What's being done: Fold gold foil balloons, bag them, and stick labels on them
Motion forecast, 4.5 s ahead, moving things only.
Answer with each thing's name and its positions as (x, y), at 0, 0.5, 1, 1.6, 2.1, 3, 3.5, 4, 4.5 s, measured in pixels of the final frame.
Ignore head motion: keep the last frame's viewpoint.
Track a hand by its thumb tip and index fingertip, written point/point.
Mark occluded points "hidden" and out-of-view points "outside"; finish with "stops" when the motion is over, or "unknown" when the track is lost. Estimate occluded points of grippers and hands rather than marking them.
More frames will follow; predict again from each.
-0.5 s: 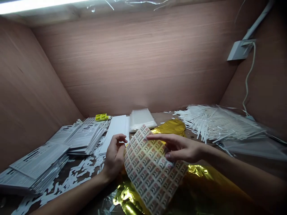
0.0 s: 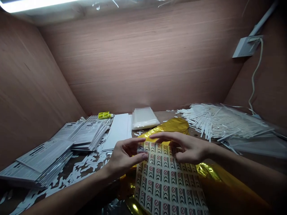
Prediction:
sheet of CE warning stickers: (167, 179) (147, 155) (146, 167) (148, 174) (144, 176) (144, 182) (148, 183) stops
left hand: (148, 159)/(148, 141) (125, 140)/(127, 130) (154, 157)/(155, 141) (154, 155)/(156, 154) (152, 155)/(155, 155) (149, 159)/(154, 156) (151, 161)/(155, 158) (154, 164)/(158, 160) (157, 168)/(158, 158)
right hand: (177, 162)/(150, 139) (169, 135)/(165, 125) (160, 154)/(154, 146) (160, 153)/(155, 146) (157, 152)/(153, 146) (158, 159)/(153, 156) (157, 156)/(157, 161) (160, 156)/(161, 166) (160, 158)/(162, 168)

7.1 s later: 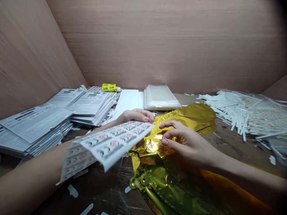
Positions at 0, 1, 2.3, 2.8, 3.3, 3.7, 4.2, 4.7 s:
sheet of CE warning stickers: (105, 146) (109, 162) (120, 161) (122, 163) (118, 165) (117, 176) (148, 186) (160, 181)
gold foil balloon: (177, 161) (177, 161) (177, 161) (189, 158) (209, 162) (230, 154) (268, 163) (268, 163)
small CE sticker: (159, 142) (160, 140) (157, 138) (163, 144) (177, 144) hidden hidden hidden
left hand: (149, 120)/(150, 121) (150, 133)/(155, 139) (149, 144)/(153, 149) (151, 141)/(155, 145) (151, 136)/(154, 138) (158, 140)/(159, 139) (178, 148)/(172, 140) (181, 147)/(176, 152)
right hand: (162, 141)/(164, 147) (163, 140)/(163, 148) (160, 136)/(161, 135) (194, 205)/(182, 181) (225, 177)/(211, 175) (261, 179)/(238, 165) (177, 151)/(169, 134) (183, 145)/(183, 134)

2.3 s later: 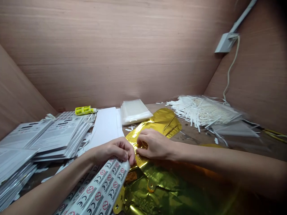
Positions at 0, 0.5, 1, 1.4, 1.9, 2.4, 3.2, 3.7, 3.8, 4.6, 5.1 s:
sheet of CE warning stickers: (99, 190) (102, 191) (97, 195) (97, 207) (127, 203) (139, 193) (141, 195) (142, 196) (144, 195) (146, 197) (146, 199)
gold foil balloon: (159, 164) (163, 161) (176, 160) (190, 147) (200, 149) stops
small CE sticker: (136, 152) (140, 156) (151, 152) hidden hidden hidden hidden hidden hidden hidden hidden
left hand: (127, 160)/(132, 165) (128, 157)/(133, 160) (127, 152)/(131, 154) (133, 155)/(135, 153) (148, 157)/(145, 151) (152, 155)/(151, 160) (151, 155)/(152, 160) (150, 156)/(150, 160) (150, 156)/(150, 160) (151, 156)/(151, 159) (152, 160)/(150, 160)
right hand: (139, 149)/(140, 147) (170, 204)/(159, 185) (186, 168)/(179, 171) (209, 160)/(196, 155) (148, 160)/(139, 147) (154, 153)/(153, 142) (155, 153)/(158, 140) (153, 152)/(158, 148) (154, 152)/(158, 149) (155, 151)/(163, 154) (158, 152)/(161, 154)

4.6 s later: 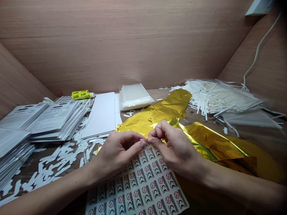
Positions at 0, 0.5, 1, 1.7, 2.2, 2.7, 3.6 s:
sheet of CE warning stickers: (137, 185) (136, 186) (134, 188) (139, 170) (59, 122) (66, 119) (72, 117)
small CE sticker: (147, 142) (147, 142) (145, 142) (149, 106) (119, 150) (112, 152) (113, 151)
left hand: (145, 144)/(147, 146) (147, 148)/(146, 147) (148, 150)/(143, 156) (125, 130)/(124, 136) (101, 110)/(97, 113) (103, 111)/(104, 117) (104, 109)/(106, 116)
right hand: (151, 138)/(159, 142) (154, 140)/(157, 142) (147, 136)/(143, 134) (150, 106)/(167, 104) (121, 148)/(127, 136) (116, 149)/(119, 140) (116, 150)/(118, 141)

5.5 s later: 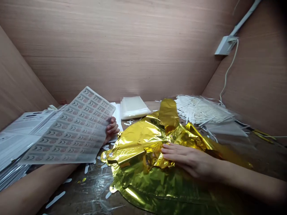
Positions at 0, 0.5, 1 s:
gold foil balloon: (168, 146) (187, 132) (186, 138)
right hand: (176, 164)/(162, 158) (197, 140)/(197, 143) (202, 163)/(193, 158)

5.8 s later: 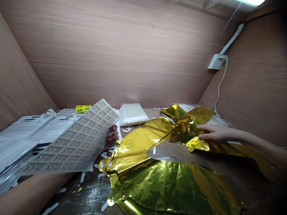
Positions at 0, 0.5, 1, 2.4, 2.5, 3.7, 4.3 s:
sheet of CE warning stickers: (76, 142) (101, 153) (134, 177) (147, 165) (147, 165) (146, 168) (144, 171)
left hand: (114, 125)/(113, 131) (121, 125)/(121, 136) (141, 144)/(139, 146) (142, 146)/(148, 144) (142, 146)/(147, 144) (141, 145)/(144, 145) (145, 145)/(150, 139)

